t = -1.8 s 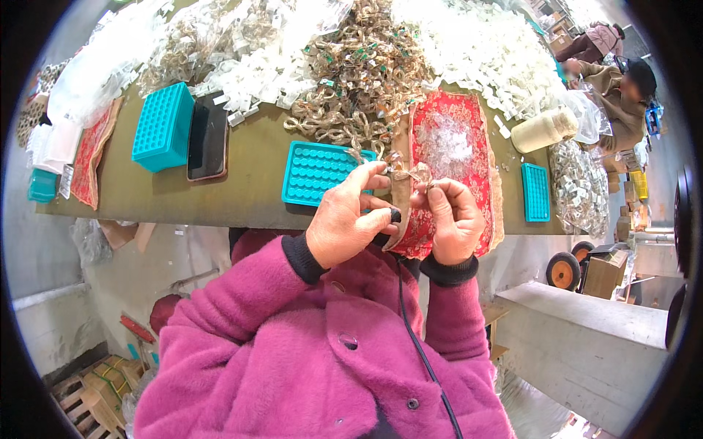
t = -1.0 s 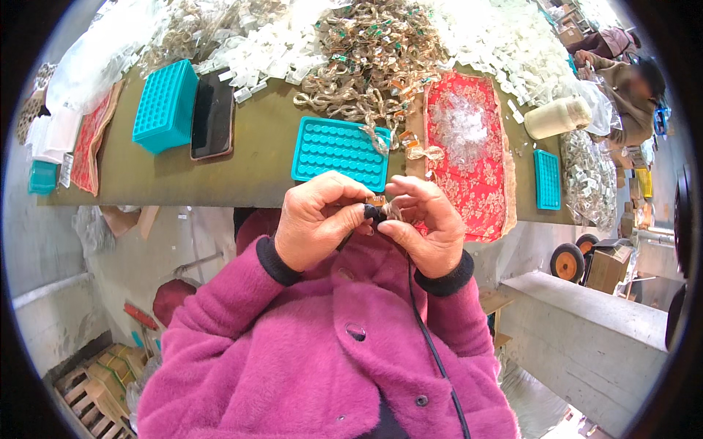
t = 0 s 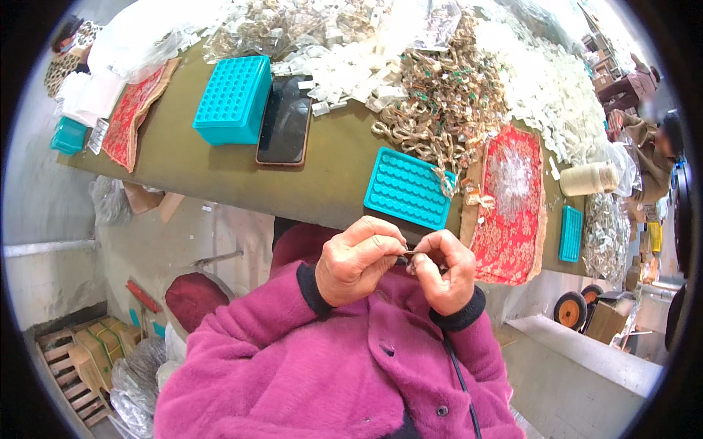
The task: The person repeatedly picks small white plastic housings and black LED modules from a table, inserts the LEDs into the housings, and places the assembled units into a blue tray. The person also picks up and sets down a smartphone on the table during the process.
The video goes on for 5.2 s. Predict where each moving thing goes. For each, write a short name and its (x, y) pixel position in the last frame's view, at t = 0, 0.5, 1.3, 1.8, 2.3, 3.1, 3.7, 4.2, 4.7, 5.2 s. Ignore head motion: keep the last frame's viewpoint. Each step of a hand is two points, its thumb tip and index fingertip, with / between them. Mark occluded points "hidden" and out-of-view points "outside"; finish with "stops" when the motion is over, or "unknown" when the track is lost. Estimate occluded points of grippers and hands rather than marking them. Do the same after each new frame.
coiled LED wire string with module: (411, 260) (414, 235) (412, 257) (408, 280) (401, 285) (395, 271) (410, 280) (374, 241) (374, 243) (382, 248)
white plastic hinged housing: hidden hidden (383, 230) (386, 255) (384, 262) (384, 263) (379, 244) (346, 225) (341, 222) (357, 225)
teal plastic battery tray: (410, 188) (410, 188) (410, 188) (410, 188) (410, 188) (410, 188) (410, 188) (390, 186) (417, 183) (582, 218)
left hand: (395, 253)/(401, 248) (337, 143)/(347, 122) (377, 239)/(397, 221) (378, 258)/(393, 245) (385, 271)/(392, 253) (381, 264)/(395, 246) (378, 250)/(392, 242) (349, 239)/(360, 226) (345, 236)/(355, 219) (358, 241)/(368, 222)
right hand: (420, 255)/(421, 250) (417, 243)/(418, 229) (414, 257)/(422, 246) (406, 267)/(415, 254) (396, 272)/(403, 260) (401, 262)/(409, 257) (401, 256)/(398, 257) (391, 178)/(396, 164) (418, 218)/(423, 211) (576, 245)/(578, 245)

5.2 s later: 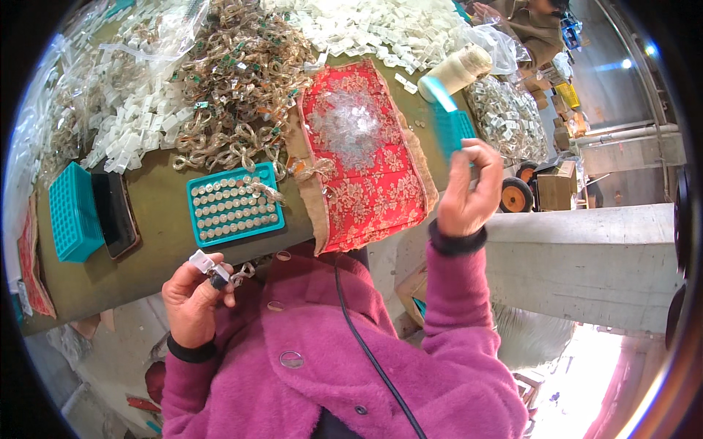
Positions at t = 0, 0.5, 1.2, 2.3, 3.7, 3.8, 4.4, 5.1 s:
coiled LED wire string with module: (243, 272) (255, 269) (250, 276) (256, 289) (256, 286) (256, 286) (257, 285) (266, 301)
white plastic hinged housing: (208, 267) (229, 259) (229, 269) (246, 264) (239, 255) (241, 255) (248, 268) (255, 279)
teal plastic battery tray: (450, 123) (463, 126) (464, 120) stops
left hand: (217, 280)/(216, 256) (233, 276)/(235, 257) (234, 285)/(238, 270) (246, 283)/(240, 261) (246, 279)/(237, 253) (247, 280)/(237, 255) (251, 287)/(252, 268) (249, 294)/(248, 267)
right hand: (460, 154)/(462, 154) (452, 138)/(458, 132) (282, 212)/(279, 200) (258, 270)/(258, 276) (258, 264)/(262, 263) (258, 266)/(261, 266) (269, 268)/(273, 270) (270, 286)/(270, 287)

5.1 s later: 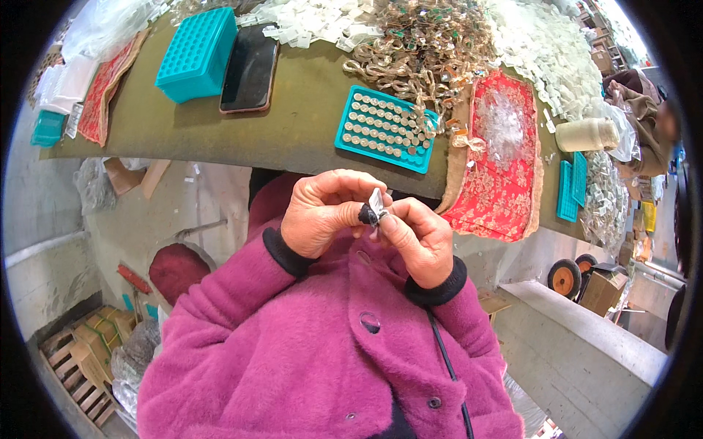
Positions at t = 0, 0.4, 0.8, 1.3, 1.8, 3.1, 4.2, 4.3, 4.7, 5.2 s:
coiled LED wire string with module: (375, 230) (393, 216) (402, 219) (412, 222) (388, 213) (366, 245) (394, 223) (396, 225) (383, 222) (365, 229)
white plastic hinged housing: (377, 205) (387, 207) (387, 214) (375, 202) (382, 201) (380, 211) (416, 188) (416, 190) (409, 192) (396, 200)
left hand: (368, 214)/(378, 190) (368, 209)/(384, 193) (372, 220)/(386, 203) (373, 214)/(380, 193) (374, 208)/(380, 197) (374, 209)/(372, 194) (400, 183)/(412, 172) (400, 183)/(413, 172) (393, 186)/(407, 176) (382, 195)/(397, 186)
right hand: (385, 219)/(380, 221) (404, 204)/(392, 215) (389, 218)/(394, 230) (443, 207)/(445, 200) (495, 169)/(501, 165) (497, 183)/(503, 182) (470, 186)/(473, 177) (453, 192)/(455, 182) (423, 195)/(428, 187) (408, 206)/(414, 199)

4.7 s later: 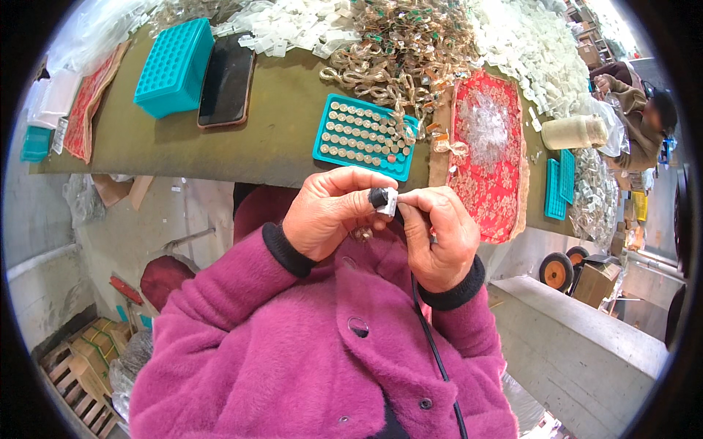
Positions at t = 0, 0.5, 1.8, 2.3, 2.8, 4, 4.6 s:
coiled LED wire string with module: (364, 233) (345, 241) (332, 49) hidden hidden hidden hidden
white plastic hinged housing: (389, 202) (376, 211) outside hidden hidden hidden hidden
coiled LED wire string with module: (449, 146) (449, 146) (449, 146) (468, 163) (464, 179) (391, 221) (393, 198)
left hand: (372, 197)/(387, 185) (361, 206)/(376, 196) outside (406, 180)/(426, 169) (426, 231)/(444, 218) (366, 220)/(371, 210) (301, 79)/(313, 46)
right hand: (403, 205)/(408, 197) (388, 216)/(394, 209) (461, 184)/(459, 169) (482, 175)/(479, 157) (460, 185)/(474, 165) (403, 227)/(405, 223) (396, 205)/(398, 193)

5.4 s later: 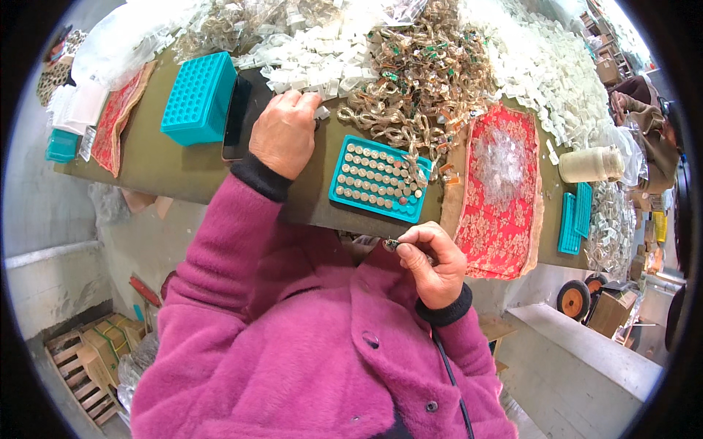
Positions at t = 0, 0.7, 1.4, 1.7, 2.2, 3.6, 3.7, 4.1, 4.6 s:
coiled LED wire string with module: (393, 245) (382, 248) (377, 268) (397, 284) (407, 273) (373, 248) (377, 248) (382, 257) (377, 261)
white plastic hinged housing: (321, 112) (356, 252) (351, 258) (346, 255) (352, 258) (355, 218) (361, 218) (376, 224) (363, 235)
left hand: (308, 119)/(318, 99) (364, 268)/(379, 240) (354, 278)/(362, 251) (351, 271)/(359, 245) (358, 273)/(360, 246) (355, 240)/(364, 223) (364, 241)/(373, 217) (377, 251)/(386, 226) (360, 254)/(377, 238)
right hand: (399, 248)/(402, 241) (382, 257)/(390, 250) (375, 276)/(374, 269) (379, 272)/(380, 267) (379, 262)/(385, 260) (412, 200)/(411, 192) (412, 197)/(412, 190) (388, 234)/(389, 231) (398, 250)/(399, 243)

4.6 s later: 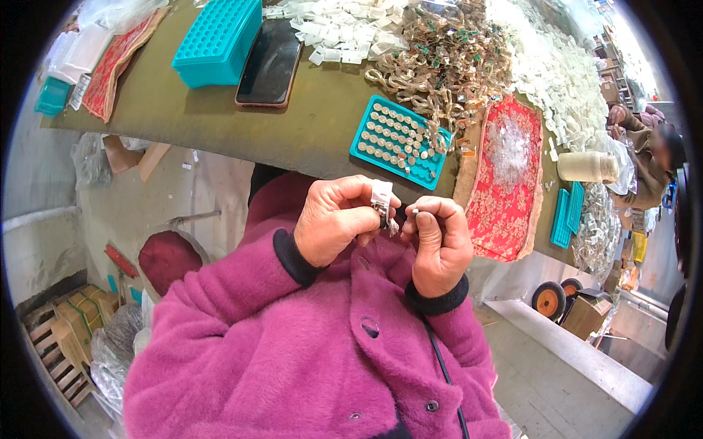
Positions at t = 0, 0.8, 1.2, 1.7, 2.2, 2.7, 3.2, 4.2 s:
coiled LED wire string with module: (391, 226) (380, 230) (378, 233) (387, 221) (387, 228) (392, 249) (391, 239) (388, 220)
white plastic hinged housing: (381, 196) (383, 193) (384, 181) (393, 186) (395, 198) (398, 211) (398, 216) (399, 207)
left hand: (377, 216)/(396, 201) (371, 210)/(389, 201) (373, 196)/(391, 193) (379, 206)/(395, 189) (377, 222)/(394, 199) (380, 240)/(400, 215) (377, 231)/(399, 213) (383, 218)/(397, 198)
right hand: (418, 214)/(418, 207) (413, 201)/(419, 196) (434, 183)/(439, 174) (398, 214)/(398, 200) (403, 236)/(399, 212) (401, 248)/(397, 227) (404, 237)/(401, 218) (398, 215)/(404, 206)

